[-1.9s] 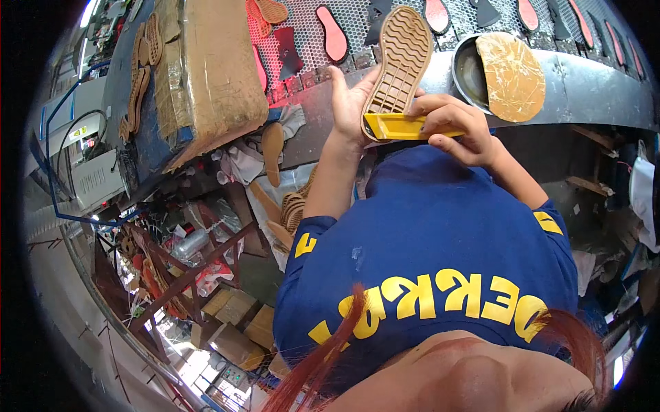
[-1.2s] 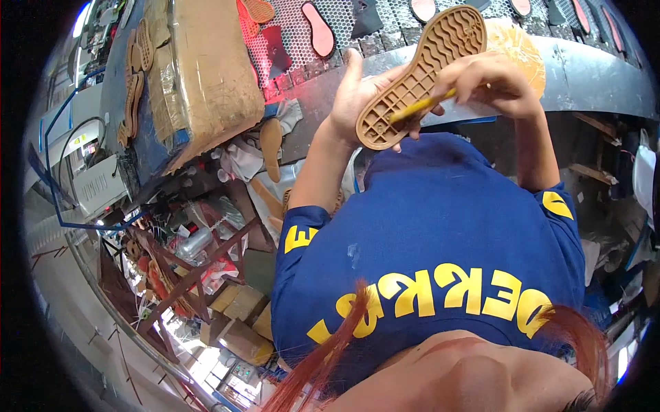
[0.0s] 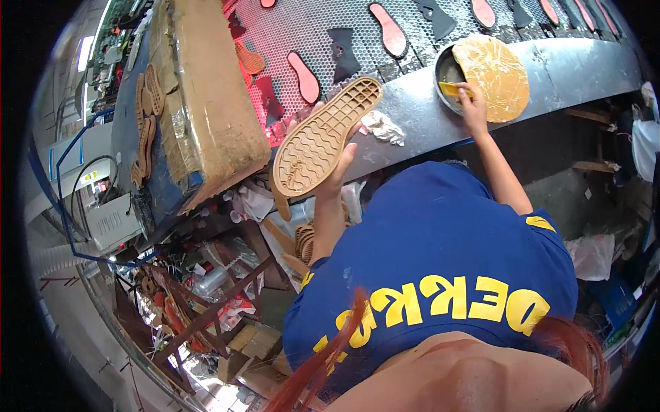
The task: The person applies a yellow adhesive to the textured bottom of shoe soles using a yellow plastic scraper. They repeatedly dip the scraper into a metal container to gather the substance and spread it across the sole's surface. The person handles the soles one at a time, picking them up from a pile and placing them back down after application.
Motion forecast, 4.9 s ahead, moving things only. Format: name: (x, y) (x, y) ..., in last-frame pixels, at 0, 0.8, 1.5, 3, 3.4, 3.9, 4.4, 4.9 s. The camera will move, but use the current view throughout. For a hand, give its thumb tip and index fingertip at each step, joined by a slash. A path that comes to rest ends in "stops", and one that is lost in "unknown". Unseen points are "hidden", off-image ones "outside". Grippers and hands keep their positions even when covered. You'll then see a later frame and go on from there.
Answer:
yellow plastic scraper brush: (454, 90) (394, 94) (350, 143) (375, 129) (386, 60) (340, 96) (333, 142) (377, 75)
tan rubber shoe sole: (324, 137) (341, 144) (353, 126) (354, 130) (326, 122) (327, 134) (329, 128) (330, 116)
left hand: (356, 148)/(341, 117) (372, 148)/(361, 107) (315, 117)/(338, 93) (381, 152)/(350, 95) (276, 113)/(329, 86) (286, 114)/(333, 89) (291, 106)/(328, 83) (289, 109)/(324, 86)
right hand: (459, 89)/(456, 84) (406, 111)/(405, 98) (370, 184)/(364, 149) (414, 128)/(408, 121) (402, 54)/(398, 35) (352, 95)/(338, 89) (351, 141)/(337, 141) (383, 75)/(380, 67)

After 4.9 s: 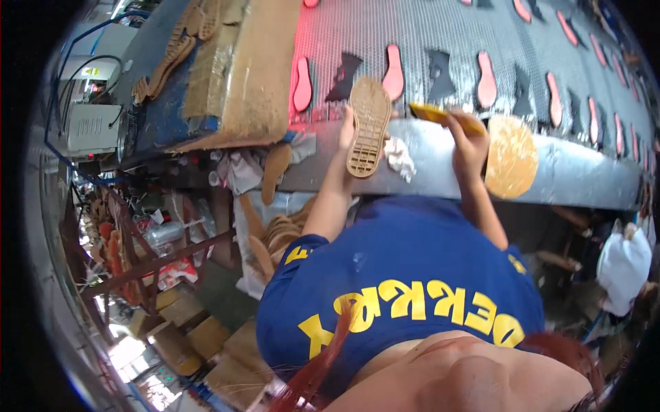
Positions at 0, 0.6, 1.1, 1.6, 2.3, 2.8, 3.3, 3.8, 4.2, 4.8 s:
yellow plastic scraper brush: (443, 117) (457, 139) (444, 130) (455, 139) (447, 121) (450, 135) (453, 127) (461, 145) (462, 140) (469, 145)
tan rubber shoe sole: (368, 126) (321, 27) stops
stack of tan shoe soles: hidden hidden (282, 236) (283, 234) (265, 253) (280, 168) (293, 169) stops
stack of tan shoe soles: hidden hidden (289, 291) (289, 291) (289, 291) (289, 291) (299, 281) (300, 276) (306, 287) (304, 274)
left hand: (341, 101)/(381, 97) (346, 131)/(354, 135) (309, 238)/(274, 250) (293, 210)/(271, 240) (262, 258)/(260, 264) (332, 183)/(306, 171) (313, 274)/(306, 298) (310, 263)/(303, 292) (313, 276)/(297, 293) (296, 272)/(289, 274)
right hand: (448, 120)/(449, 112) (465, 137)/(465, 130) (451, 126)/(447, 119) (463, 136)/(461, 128) (451, 117)/(448, 111) (455, 129)/(453, 123) (455, 122)/(453, 116) (464, 138)/(462, 132) (465, 134)/(462, 129) (472, 139)/(471, 136)

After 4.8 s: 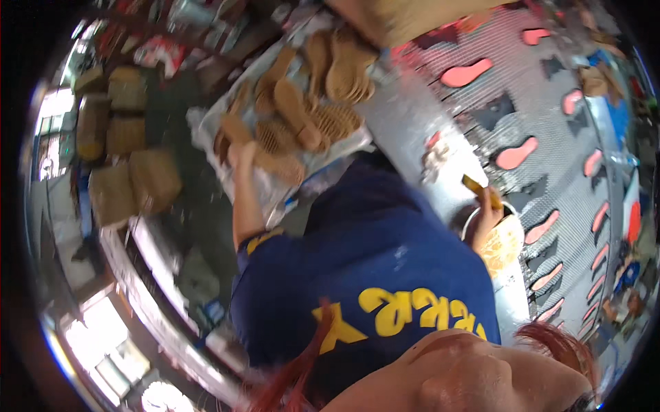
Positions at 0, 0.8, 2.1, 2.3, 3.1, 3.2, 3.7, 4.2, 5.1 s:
yellow plastic scraper brush: (480, 191) (490, 215) (512, 201) (524, 178) (509, 164) (502, 164) (479, 172) (453, 183) (461, 193)
tan rubber shoe sole: hidden hidden (469, 137) (469, 147) (469, 158) (468, 157) (473, 147) (470, 139) (465, 175)
stack of tan shoe soles: (260, 151) (364, 82) (414, 90) stops
left hand: (254, 144)/(246, 141) (362, 80)/(361, 81) (454, 129)/(474, 123) (448, 136)/(470, 150) (447, 118)/(472, 147) (447, 116)/(472, 145) (452, 107)/(478, 136) (455, 101)/(484, 130) (468, 124)/(477, 173)
right hand: (486, 190)/(487, 187) (494, 221)/(490, 218) (516, 221)/(519, 216) (515, 197)/(519, 194) (498, 185)/(507, 183) (493, 187)/(503, 183) (467, 193)/(481, 188) (440, 199)/(457, 193) (476, 217)/(469, 209)

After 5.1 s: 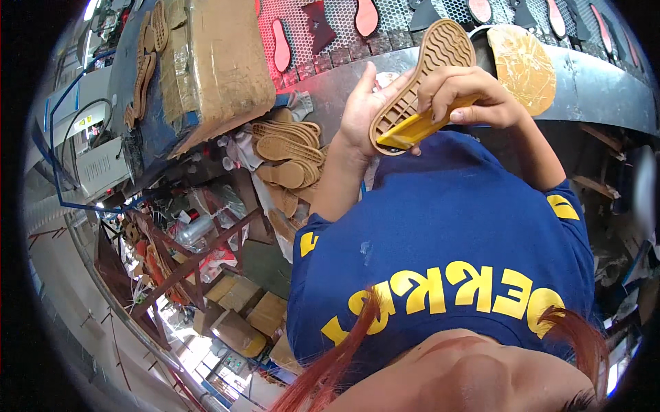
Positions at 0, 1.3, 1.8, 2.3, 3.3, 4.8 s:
yellow plastic scraper brush: (418, 125) (481, 69) (448, 66) (428, 63) (386, 99) (396, 105)
tan rubber shoe sole: (422, 88) (346, 76) (347, 96) (352, 106) (370, 91) (368, 88)
left hand: (362, 62)/(426, 70) (350, 112)/(297, 54) (381, 112)/(344, 63) (387, 124)/(365, 70) (311, 91)/(344, 60) (394, 112)/(351, 54)
right hand: (454, 122)/(446, 120) (491, 70)/(486, 64) (463, 87)/(463, 71) (435, 86)/(438, 69) (398, 139)/(403, 107) (428, 143)/(431, 114)

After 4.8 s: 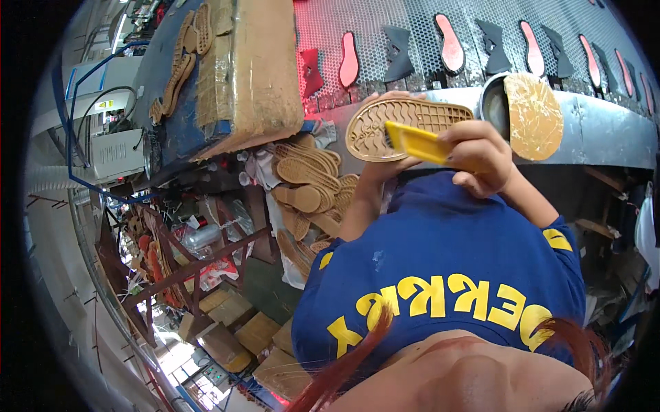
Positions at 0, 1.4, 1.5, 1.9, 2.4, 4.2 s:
yellow plastic scraper brush: (423, 144) (390, 64) (402, 51) (487, 65) (494, 79) (496, 115)
tan rubber shoe sole: (404, 127) (370, 92) (366, 89) (325, 6) (329, 11) (329, 11)
tan rubber shoe sole: hidden hidden hidden hidden (298, 169) (383, 108)
left hand: (419, 150)/(386, 93) (345, 62)/(380, 49) (343, 63)/(379, 49) (302, 22)/(321, 11) (319, 167)/(296, 173) (369, 129)/(383, 117)
right hand: (447, 179)/(452, 154) (402, 63)/(392, 57) (414, 50)/(408, 47) (500, 66)/(497, 60) (507, 79)/(503, 72) (504, 117)/(506, 111)

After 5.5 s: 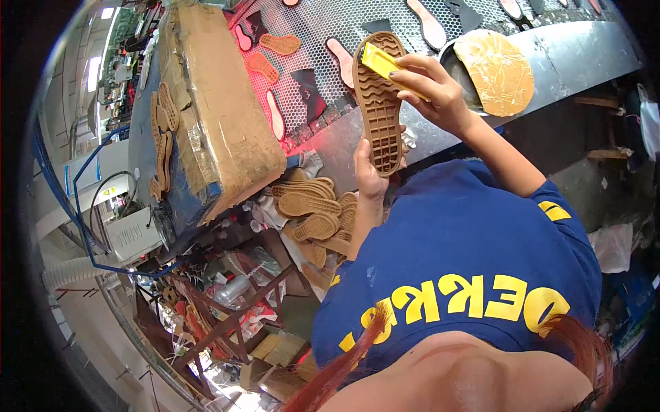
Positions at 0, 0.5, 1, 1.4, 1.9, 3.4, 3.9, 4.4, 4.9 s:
yellow plastic scraper brush: (391, 69) (380, 109) (389, 149) (390, 152) (389, 158) (451, 69) (397, 82) (376, 117) (348, 151)
tan rubber shoe sole: (381, 103) (375, 102) (371, 102) (374, 112) (397, 121) (332, 134) (340, 143) (344, 140) (346, 130)
left hand: (359, 137)/(383, 117) (324, 143)/(368, 112) (324, 133)/(367, 104) (322, 134)/(369, 106) (331, 127)/(389, 116) (362, 151)/(311, 119) (382, 165)/(330, 124) (387, 157)/(334, 118) (360, 135)/(326, 115)
right hand: (399, 97)/(395, 75) (405, 131)/(397, 116) (410, 167)/(402, 155) (410, 166)/(403, 155) (418, 145)/(407, 147) (471, 67)/(458, 66) (418, 96)/(411, 83) (396, 146)/(391, 120) (374, 191)/(366, 160)

